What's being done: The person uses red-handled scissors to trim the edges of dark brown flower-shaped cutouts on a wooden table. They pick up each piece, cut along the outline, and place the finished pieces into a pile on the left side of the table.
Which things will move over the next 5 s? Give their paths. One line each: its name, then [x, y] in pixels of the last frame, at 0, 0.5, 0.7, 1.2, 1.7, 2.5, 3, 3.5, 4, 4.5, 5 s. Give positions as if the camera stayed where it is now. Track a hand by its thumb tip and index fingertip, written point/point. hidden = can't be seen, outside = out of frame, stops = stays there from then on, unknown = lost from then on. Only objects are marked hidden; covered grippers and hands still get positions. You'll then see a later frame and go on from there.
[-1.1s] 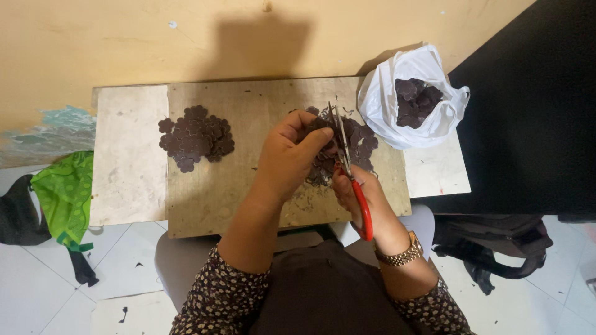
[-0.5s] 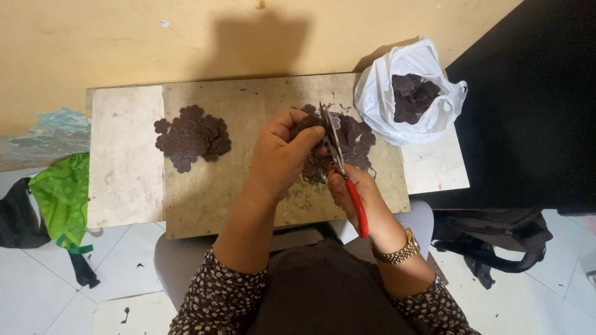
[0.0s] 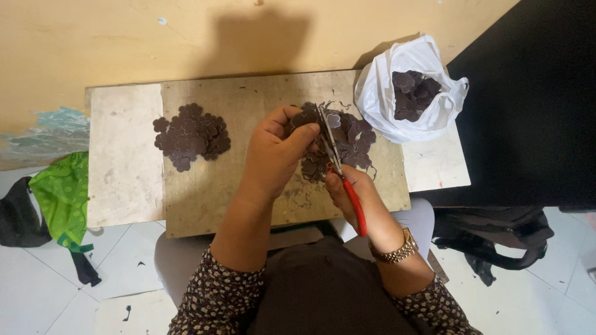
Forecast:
dark brown flower-shaped cutout: [306, 123] [313, 128] [313, 129] [312, 128] [309, 128] [307, 132] [303, 131] [303, 128] [303, 131] [304, 131] [314, 143]
left hand: [312, 126]/[310, 124] [318, 132]/[314, 131] [319, 132]/[315, 131] [318, 132]/[311, 133] [315, 132]/[311, 131] [313, 139]/[300, 117] [309, 138]/[297, 117] [306, 135]/[295, 117] [308, 137]/[294, 120] [307, 136]/[296, 121] [314, 147]/[307, 146]
right hand: [327, 174]/[330, 191] [326, 179]/[327, 186] [325, 179]/[326, 185] [326, 177]/[323, 185] [326, 177]/[328, 188] [326, 187]/[332, 191] [323, 185]/[332, 193] [322, 187]/[331, 195] [322, 189]/[329, 194] [322, 186]/[328, 192] [329, 198]/[328, 198]

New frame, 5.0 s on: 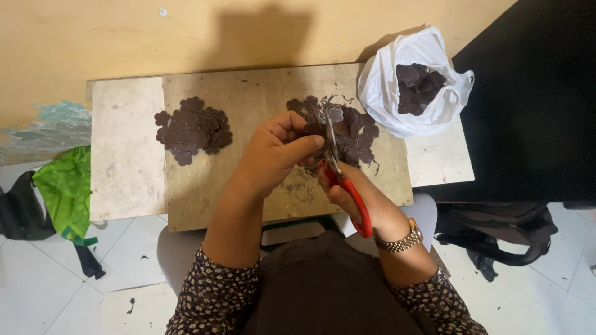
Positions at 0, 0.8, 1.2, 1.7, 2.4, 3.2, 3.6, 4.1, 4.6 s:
red-handled scissors: [339, 171] [345, 169] [345, 164] [341, 164] [340, 166] [337, 169] [337, 169] [336, 165] [334, 154]
dark brown flower-shaped cutout: [316, 135] [328, 138] [329, 134] [321, 134] [315, 134] [303, 132] [308, 134] [310, 130] [306, 117]
left hand: [317, 139]/[309, 138] [330, 144]/[327, 145] [332, 140]/[327, 139] [324, 140]/[322, 136] [316, 134]/[317, 133] [311, 134]/[313, 134] [315, 135]/[315, 140] [317, 129]/[316, 136] [313, 118]/[314, 121]
right hand: [331, 191]/[330, 191] [349, 189]/[329, 188] [339, 179]/[333, 181] [332, 173]/[332, 181] [327, 173]/[327, 180] [328, 181]/[326, 187] [326, 182]/[325, 184] [325, 173]/[324, 181] [326, 158]/[322, 172]

